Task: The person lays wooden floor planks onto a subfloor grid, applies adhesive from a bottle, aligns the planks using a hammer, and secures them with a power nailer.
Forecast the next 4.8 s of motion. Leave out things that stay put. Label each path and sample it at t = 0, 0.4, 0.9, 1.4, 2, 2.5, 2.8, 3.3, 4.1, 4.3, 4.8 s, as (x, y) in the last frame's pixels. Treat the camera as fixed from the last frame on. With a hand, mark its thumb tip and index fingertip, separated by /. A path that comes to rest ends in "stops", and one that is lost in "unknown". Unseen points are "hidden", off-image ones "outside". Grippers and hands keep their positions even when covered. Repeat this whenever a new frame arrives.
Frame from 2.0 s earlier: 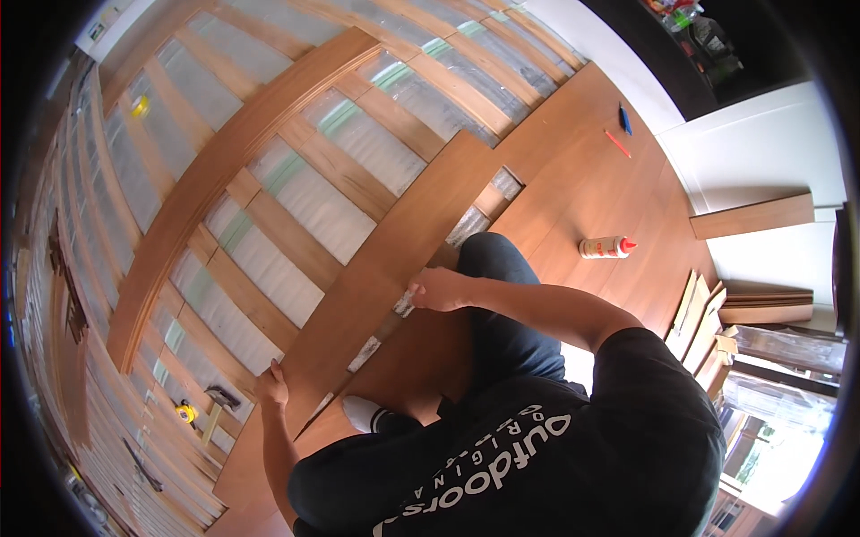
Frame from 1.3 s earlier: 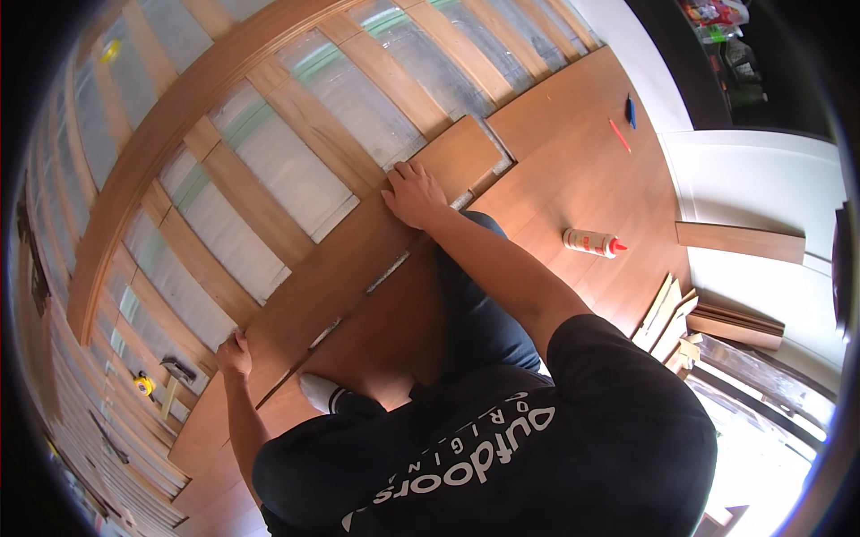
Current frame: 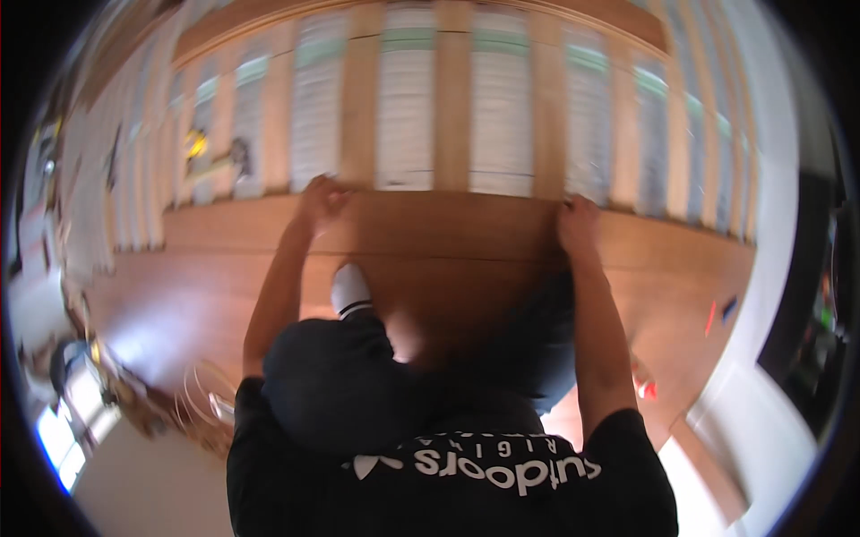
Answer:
reddish-brown floor plank: (423, 226) (387, 225) (181, 290) (164, 287) (164, 287) (261, 238) (299, 230) (362, 226) stops
claw hammer with pale handle: (219, 164) (219, 164) (219, 164) (220, 165) (198, 200) (269, 159) (258, 142) (294, 150) (404, 136) (426, 167) (436, 166)
left hand: (349, 196)/(341, 195) (295, 236)/(289, 229) (260, 201)/(256, 196) (260, 160)/(239, 152) (215, 221)/(199, 197) (246, 215)/(239, 210) (254, 216)/(248, 210) (264, 230)/(260, 224) (268, 242)/(270, 234) (269, 244)/(271, 236) (287, 265)/(275, 248)
right hand: (564, 207)/(567, 207) (573, 202)/(578, 197) (478, 174)/(479, 163) (266, 181)/(259, 175) (233, 168)/(215, 162) (285, 158)/(290, 146) (278, 159)/(284, 148) (318, 152)/(319, 138) (432, 151)/(428, 133) (459, 176)/(451, 157) (460, 179)/(455, 170)

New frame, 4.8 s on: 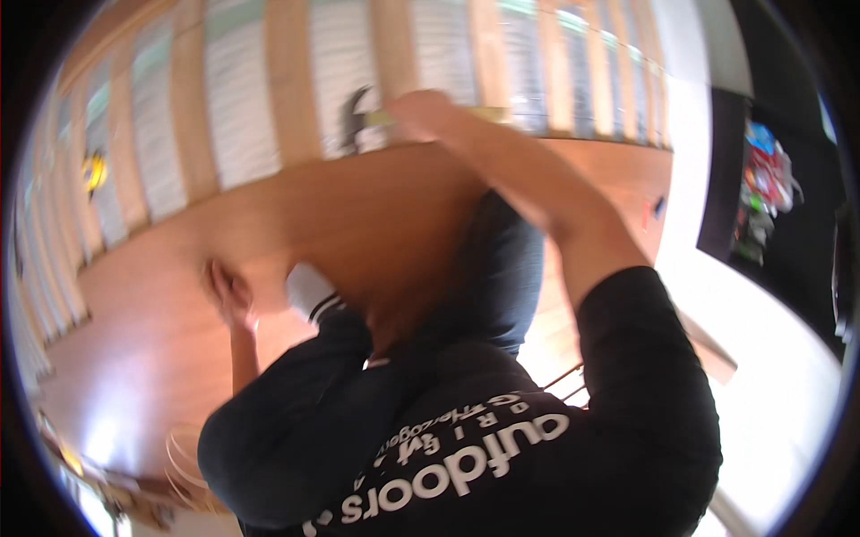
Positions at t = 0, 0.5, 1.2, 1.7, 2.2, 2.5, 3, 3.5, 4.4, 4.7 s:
claw hammer with pale handle: (380, 118) (363, 132) (396, 115) (173, 127) (169, 156) (93, 191) (98, 253) (94, 251) (122, 112) (248, 51)
left hand: (232, 279)/(214, 265) (249, 284)/(218, 267) (201, 328)/(181, 321) (115, 306)/(104, 309) (119, 305)/(106, 302) (125, 309)/(111, 304) (128, 305)/(109, 303) unknown
right hand: (406, 127)/(397, 119) (390, 135)/(387, 135) (401, 130)/(400, 115) (154, 169)/(152, 151) (144, 197)/(144, 185) (77, 240)/(74, 232) (75, 281)/(77, 283) (74, 278)/(76, 282) (95, 186)/(95, 175) (210, 105)/(206, 94)

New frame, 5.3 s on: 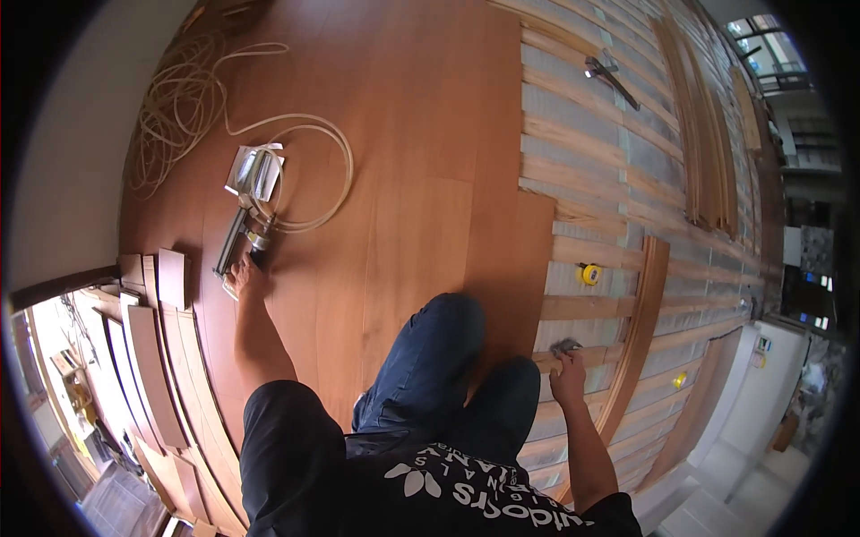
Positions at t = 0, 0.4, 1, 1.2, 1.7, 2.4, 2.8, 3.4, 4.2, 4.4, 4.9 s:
yellow-green pneumatic nailer: (246, 244) (310, 268) (572, 289) (600, 230) (555, 193) (566, 194) (573, 195) (609, 223) (576, 257) (578, 256) (574, 266)
left hand: (269, 275)/(249, 251) (318, 294)/(308, 269) (487, 115)/(474, 109) (485, 125)/(467, 111) (483, 129)/(467, 111) (482, 131)/(468, 111) (481, 130)/(467, 110) (479, 131)/(465, 111) (558, 219)/(567, 218) stops
right hand: (557, 371)/(562, 357) (482, 357)/(479, 338) (558, 311)/(557, 301) (598, 253)/(592, 253) (554, 206)/(551, 203) (566, 206)/(561, 200) (574, 206)/(566, 199) (610, 227)/(604, 226) (567, 264)/(563, 261) (568, 262)/(563, 261) (562, 269)/(558, 268)

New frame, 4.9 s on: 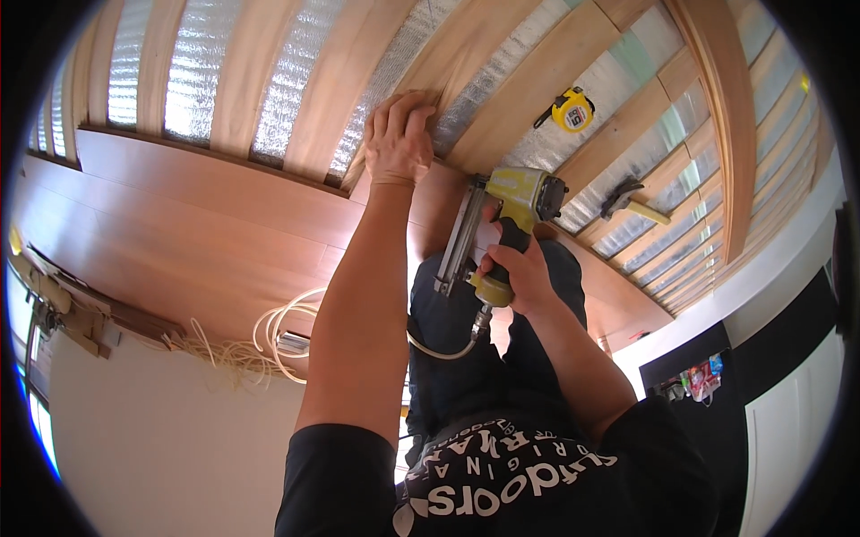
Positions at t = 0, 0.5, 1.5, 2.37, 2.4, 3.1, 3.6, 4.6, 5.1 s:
yellow-green pneumatic nailer: (505, 226) (517, 231) (555, 255) (583, 280) (589, 283) (597, 279) (607, 283) (628, 296) (627, 296)
left hand: (419, 127)/(431, 110) (417, 124)/(430, 109) (514, 175)/(517, 181) (510, 174)/(515, 180) (510, 174)/(515, 180) (505, 170)/(508, 176) (502, 170)/(506, 175) (587, 236)/(589, 239) (586, 232)/(585, 235)
right hand: (491, 247)/(493, 223) (502, 258)/(506, 234) (543, 277)/(542, 251) (571, 299)/(575, 274) (577, 302)/(580, 276) (590, 299)/(589, 278) (599, 300)/(598, 283) (622, 311)/(623, 292) (619, 310)/(618, 295)

